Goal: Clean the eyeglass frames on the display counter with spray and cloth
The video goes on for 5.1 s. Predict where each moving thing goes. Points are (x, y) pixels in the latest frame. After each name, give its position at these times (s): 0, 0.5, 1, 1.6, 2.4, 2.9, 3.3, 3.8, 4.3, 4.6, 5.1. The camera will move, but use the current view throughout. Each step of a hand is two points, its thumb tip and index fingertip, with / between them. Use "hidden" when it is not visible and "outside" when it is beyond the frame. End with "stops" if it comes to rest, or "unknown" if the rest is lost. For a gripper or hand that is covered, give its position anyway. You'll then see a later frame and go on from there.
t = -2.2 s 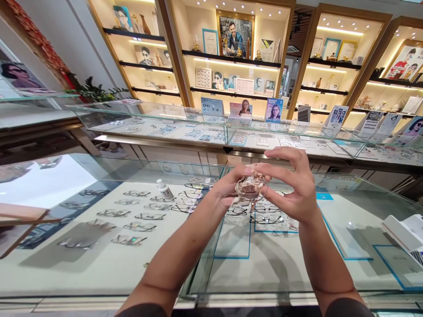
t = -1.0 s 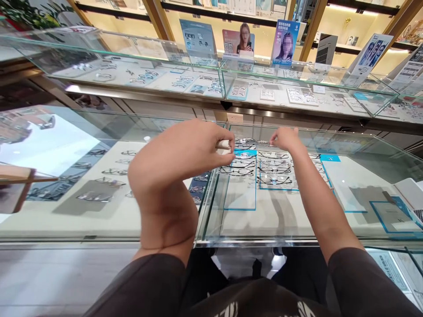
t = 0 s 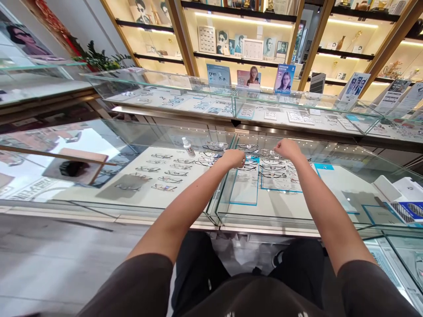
black thin-rimmed eyeglasses: (247, 149) (257, 152) (260, 155) (263, 152) (268, 152) (258, 139) (269, 149) (266, 149) (273, 148) (280, 148) (283, 148)
cream cleaning cloth: (244, 152) (249, 148) (251, 155) hidden hidden hidden hidden hidden (251, 163) (239, 185) (241, 183)
left hand: (239, 167)/(241, 166) (255, 154)/(253, 156) (260, 155)/(257, 158) (261, 160)/(260, 157) (266, 165)/(264, 159) (257, 154)/(255, 150) (264, 162)/(262, 157) (263, 162)/(260, 156) (260, 164)/(257, 164) (253, 186)/(248, 185) (226, 141)/(225, 141)
right hand: (275, 148)/(276, 151) (270, 149)/(272, 157) (260, 158)/(263, 161) (276, 151)/(276, 155) (269, 157)/(273, 143) (271, 161)/(272, 146) (262, 165)/(259, 157) (259, 166)/(256, 158) (271, 151)/(266, 150) (282, 147)/(274, 150) (283, 147)/(278, 150)

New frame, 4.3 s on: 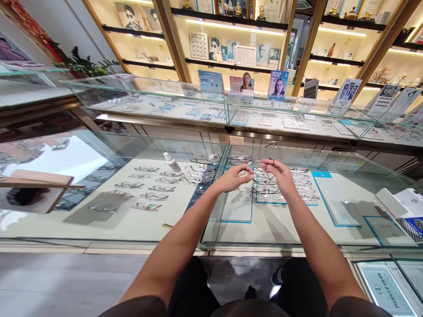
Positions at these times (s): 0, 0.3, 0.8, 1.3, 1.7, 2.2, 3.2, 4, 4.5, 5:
black thin-rimmed eyeglasses: (267, 159) (274, 160) (278, 160) (280, 158) (279, 159) (260, 167) (262, 166) (265, 165) (264, 164) (271, 161)
cream cleaning cloth: (243, 179) (230, 204) stops
small white spray bottle: (172, 163) (172, 163) (172, 163) (174, 161) (180, 147) (231, 167) (247, 177) (163, 163) (163, 165) (167, 169)
left hand: (254, 177)/(251, 176) (248, 201)/(242, 199) (217, 152)/(216, 152) (182, 162)/(173, 157) (187, 140)/(188, 145) (228, 155)/(238, 171) (256, 177)/(248, 180) (175, 167)/(167, 163) (177, 168)/(162, 164) (199, 154)/(195, 154)
right hand: (266, 163)/(260, 162) (277, 158)/(269, 161) (278, 159)/(272, 162) (280, 157)/(275, 159) (277, 156)/(270, 159) (258, 169)/(251, 176) (262, 169)/(254, 176) (264, 165)/(258, 171) (263, 165)/(257, 171) (269, 162)/(262, 166)

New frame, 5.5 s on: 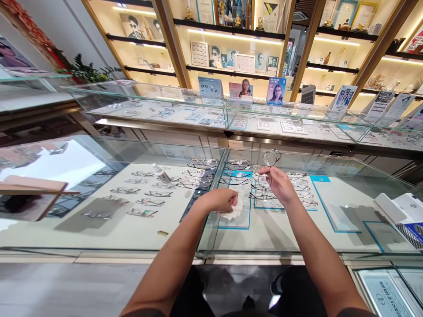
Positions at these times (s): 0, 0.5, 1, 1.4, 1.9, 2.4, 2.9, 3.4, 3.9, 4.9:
black thin-rimmed eyeglasses: (268, 166) (269, 167) (264, 171) (262, 170) (262, 170) (258, 169) (259, 170) (258, 175) (259, 176) (250, 190)
cream cleaning cloth: (232, 210) (230, 209) (244, 185) (249, 180) (252, 188) (253, 185) (254, 188) (253, 189) (244, 172) (243, 179)
left hand: (227, 211)/(232, 206) (230, 204)/(231, 202) (245, 175)/(236, 176) (250, 177)/(243, 179) (254, 180)/(252, 179) (260, 188)/(260, 185) (261, 193)/(260, 183) (256, 182)/(254, 191) (239, 166)/(250, 172) (245, 173)/(247, 180)
right hand: (268, 168)/(261, 173) (269, 168)/(263, 172) (265, 170)/(258, 175) (263, 170)/(256, 175) (261, 174)/(254, 179) (258, 175)/(254, 179) (258, 176)/(257, 180) (258, 177)/(258, 179) (259, 175)/(261, 180) (248, 188)/(245, 191)

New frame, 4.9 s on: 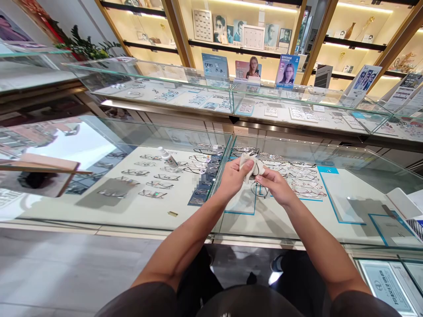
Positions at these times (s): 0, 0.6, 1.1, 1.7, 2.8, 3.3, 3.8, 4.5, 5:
black thin-rimmed eyeglasses: (258, 178) (258, 177) (274, 160) (279, 160) (266, 171) (269, 174) (269, 167) (265, 124) (267, 129)
cream cleaning cloth: (252, 166) (251, 166) (255, 171) (277, 219) stops
left hand: (253, 161)/(254, 168) (250, 161)/(252, 169) (256, 162)/(256, 170) (274, 197)/(276, 195) (251, 162)/(244, 161) (264, 183)/(263, 162) (265, 170)/(258, 150) (257, 136)/(236, 110) (261, 141)/(242, 113)
right hand: (256, 176)/(252, 179) (255, 178)/(251, 178) (280, 160)/(277, 164) (282, 156)/(278, 155) (267, 175)/(270, 178) (271, 178)/(272, 182) (290, 147)/(287, 151) (288, 148)/(304, 112) (283, 146)/(297, 118)

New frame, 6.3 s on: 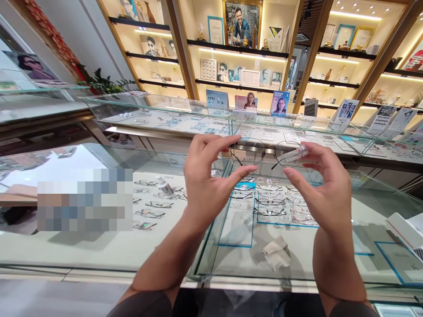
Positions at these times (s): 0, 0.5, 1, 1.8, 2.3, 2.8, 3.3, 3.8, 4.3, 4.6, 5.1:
left hand: (258, 165)/(240, 137) (257, 162)/(239, 136) (255, 160)/(232, 136) (256, 161)/(223, 136) (256, 160)/(227, 135) (259, 164)/(228, 137) (259, 164)/(232, 135) (260, 166)/(236, 136) (258, 164)/(234, 134) (251, 161)/(234, 131) (255, 163)/(229, 132)
right hand: (285, 169)/(297, 143) (285, 168)/(298, 144) (285, 168)/(301, 142) (278, 164)/(295, 138) (305, 152)/(299, 144) (308, 150)/(299, 146) (305, 149)/(299, 139) (302, 149)/(295, 143) (297, 146)/(291, 143) (299, 148)/(291, 141) (293, 146)/(289, 140)

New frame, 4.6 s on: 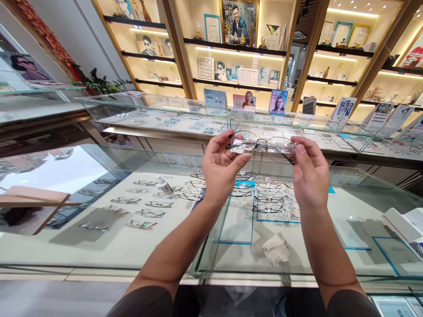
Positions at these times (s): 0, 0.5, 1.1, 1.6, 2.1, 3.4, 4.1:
black thin-rimmed eyeglasses: (262, 145) (261, 147) (263, 149) (262, 145) (262, 147) (245, 179) (232, 200)
left hand: (250, 159)/(232, 130) (253, 161)/(228, 131) (256, 163)/(229, 133) (250, 156)/(233, 129) (254, 161)/(230, 132) (236, 157)/(232, 160) (234, 180)/(233, 181)
right hand: (297, 146)/(289, 139) (291, 144)/(287, 138) (293, 144)/(288, 139) (298, 147)/(292, 142) (294, 145)/(289, 140) (257, 179)/(257, 184) (241, 199)/(239, 204)

